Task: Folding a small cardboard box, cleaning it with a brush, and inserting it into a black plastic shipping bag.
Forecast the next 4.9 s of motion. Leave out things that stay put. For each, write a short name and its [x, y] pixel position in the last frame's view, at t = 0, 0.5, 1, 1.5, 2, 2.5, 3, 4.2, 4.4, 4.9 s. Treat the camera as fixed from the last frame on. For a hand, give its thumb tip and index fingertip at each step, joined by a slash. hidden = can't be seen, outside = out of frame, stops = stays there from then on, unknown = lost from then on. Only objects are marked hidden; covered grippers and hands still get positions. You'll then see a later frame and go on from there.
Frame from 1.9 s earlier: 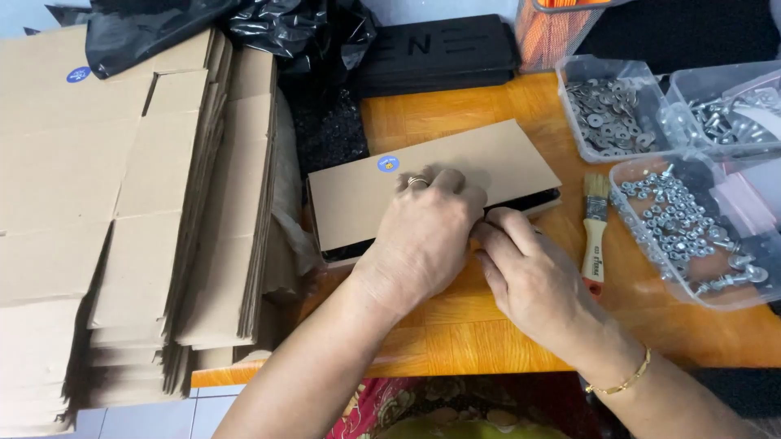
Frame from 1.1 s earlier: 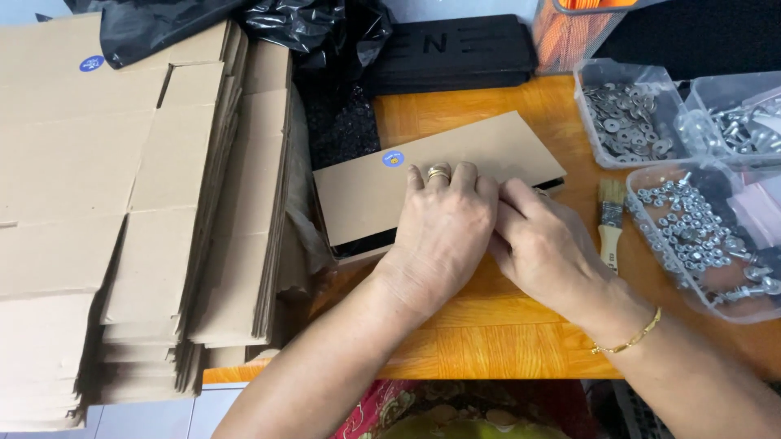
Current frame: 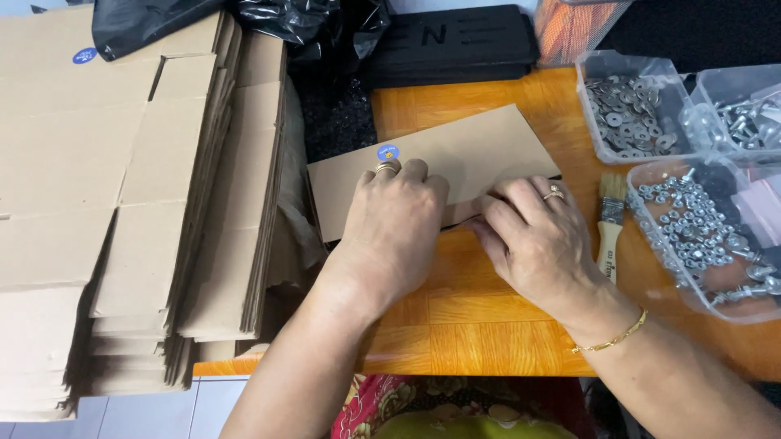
left hand: [411, 224]/[431, 208] [416, 217]/[426, 201] [422, 216]/[391, 173] [445, 209]/[437, 199] [455, 208]/[448, 200] [406, 232]/[381, 222] [420, 232]/[408, 242] [422, 237]/[426, 237] [426, 235]/[427, 238] [423, 235]/[422, 246]
right hand: [471, 219]/[475, 206] [470, 220]/[473, 206] [466, 223]/[470, 214] [479, 217]/[483, 209] [473, 215]/[477, 202] [476, 219]/[478, 198] [476, 222]/[476, 200] [463, 234]/[454, 227] [448, 239]/[441, 232] [438, 231]/[432, 214]

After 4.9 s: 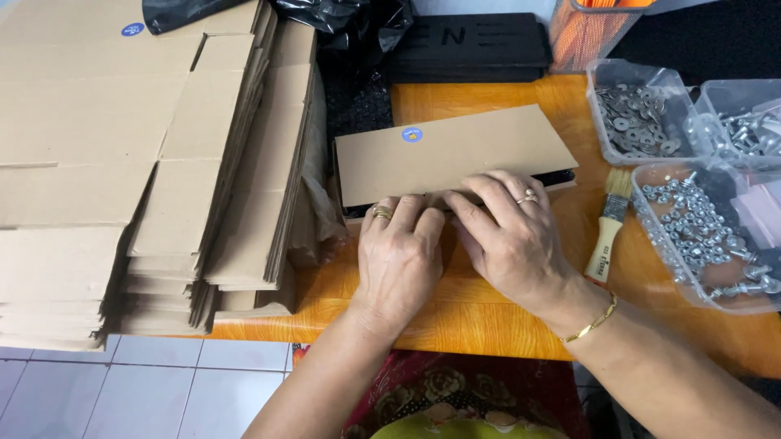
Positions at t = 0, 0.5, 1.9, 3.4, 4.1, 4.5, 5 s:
left hand: [437, 214]/[435, 225] [417, 204]/[421, 194] [419, 218]/[414, 211] [433, 194]/[428, 186] [428, 210]/[442, 215] [428, 218]/[441, 225] [429, 217]/[438, 227]
right hand: [451, 211]/[447, 194] [454, 213]/[451, 208] [453, 218]/[461, 214] [493, 209]/[485, 204] [491, 215]/[487, 213] [486, 214]/[489, 214] [480, 220]/[484, 212]

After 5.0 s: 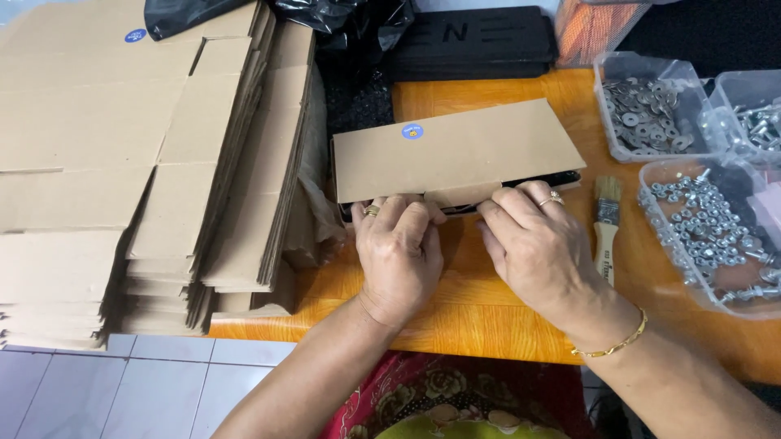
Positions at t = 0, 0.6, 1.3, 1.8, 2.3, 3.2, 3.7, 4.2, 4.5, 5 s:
left hand: [427, 219]/[436, 228] [429, 215]/[435, 235] [427, 220]/[433, 235] [425, 220]/[436, 236] [425, 220]/[434, 231] [428, 221]/[436, 223] [426, 210]/[422, 209] [395, 210]/[405, 174] [406, 196]/[420, 197] [423, 195]/[436, 203]
right hand: [480, 221]/[485, 213] [484, 217]/[485, 213] [488, 214]/[486, 211] [485, 215]/[479, 193] [481, 211]/[471, 185] [535, 185]/[511, 160] [539, 171]/[519, 174] [539, 176]/[522, 173] [536, 183]/[524, 173] [521, 207]/[517, 206]

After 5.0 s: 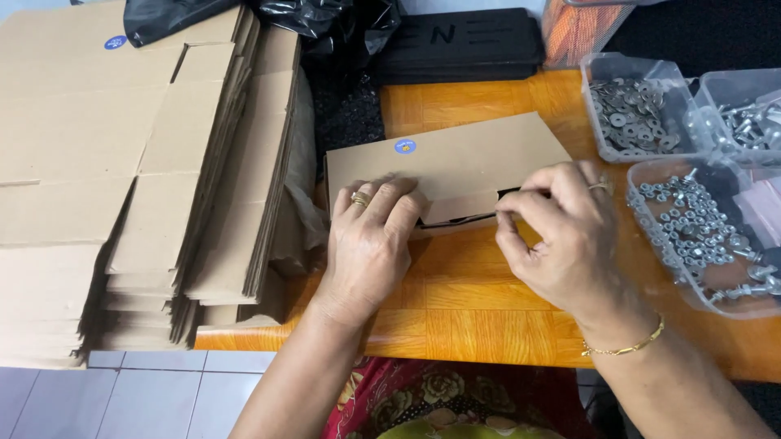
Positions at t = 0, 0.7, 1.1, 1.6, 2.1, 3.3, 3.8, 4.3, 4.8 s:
left hand: [410, 201]/[423, 209] [412, 222]/[410, 224] [439, 221]/[430, 219] [439, 231]/[438, 227] [450, 239]/[454, 235] [463, 236]/[472, 227] [459, 239]/[468, 223] [458, 239]/[469, 222] [450, 242]/[468, 223]
right hand: [510, 211]/[506, 210] [489, 225]/[495, 227] [489, 226]/[490, 227] [492, 230]/[494, 239] [494, 227]/[488, 225] [478, 227]/[484, 221] [512, 183]/[506, 182] [501, 191]/[496, 195] [500, 204]/[500, 209]

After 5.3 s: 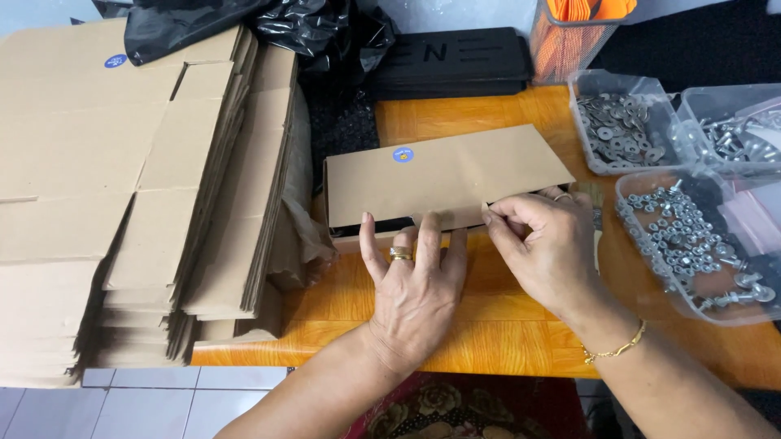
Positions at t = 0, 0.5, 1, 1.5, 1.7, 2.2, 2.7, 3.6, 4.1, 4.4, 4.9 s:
left hand: [445, 250]/[459, 233] [458, 248]/[458, 235] [438, 216]/[441, 211] [441, 229]/[425, 194] [465, 225]/[424, 149] [467, 244]/[449, 144] [464, 243]/[451, 144] [458, 243]/[454, 153] [457, 239]/[459, 162] [453, 239]/[458, 169] [455, 242]/[463, 176]
right hand: [488, 214]/[488, 222] [490, 213]/[490, 220] [488, 211]/[490, 219] [487, 215]/[491, 217] [489, 216]/[491, 217] [489, 216]/[496, 213] [481, 231]/[477, 227] [475, 229]/[474, 227] [473, 232]/[473, 228] [463, 235]/[465, 233] [470, 223]/[473, 223]

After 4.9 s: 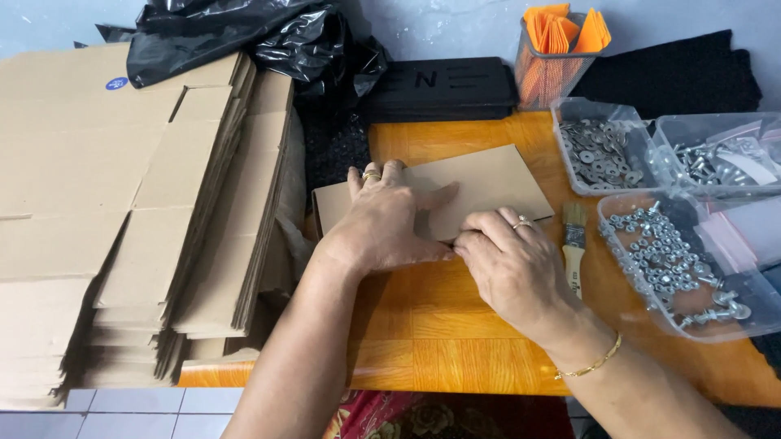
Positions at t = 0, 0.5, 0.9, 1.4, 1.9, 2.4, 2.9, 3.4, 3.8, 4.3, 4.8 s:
left hand: [447, 260]/[454, 197] [441, 256]/[454, 198] [427, 260]/[454, 191] [436, 276]/[453, 198] [424, 280]/[444, 191] [413, 279]/[440, 199] [432, 270]/[443, 201] [429, 274]/[447, 220] [432, 280]/[450, 223] [434, 277]/[451, 225] [433, 278]/[441, 237]
right hand: [461, 242]/[463, 243] [463, 243]/[467, 243] [466, 244]/[469, 241] [469, 252]/[463, 251] [431, 270]/[432, 266] [437, 263]/[445, 264] [443, 257]/[447, 262] [434, 264]/[444, 261] [439, 267]/[446, 268] [439, 259]/[447, 260] [442, 257]/[453, 242]

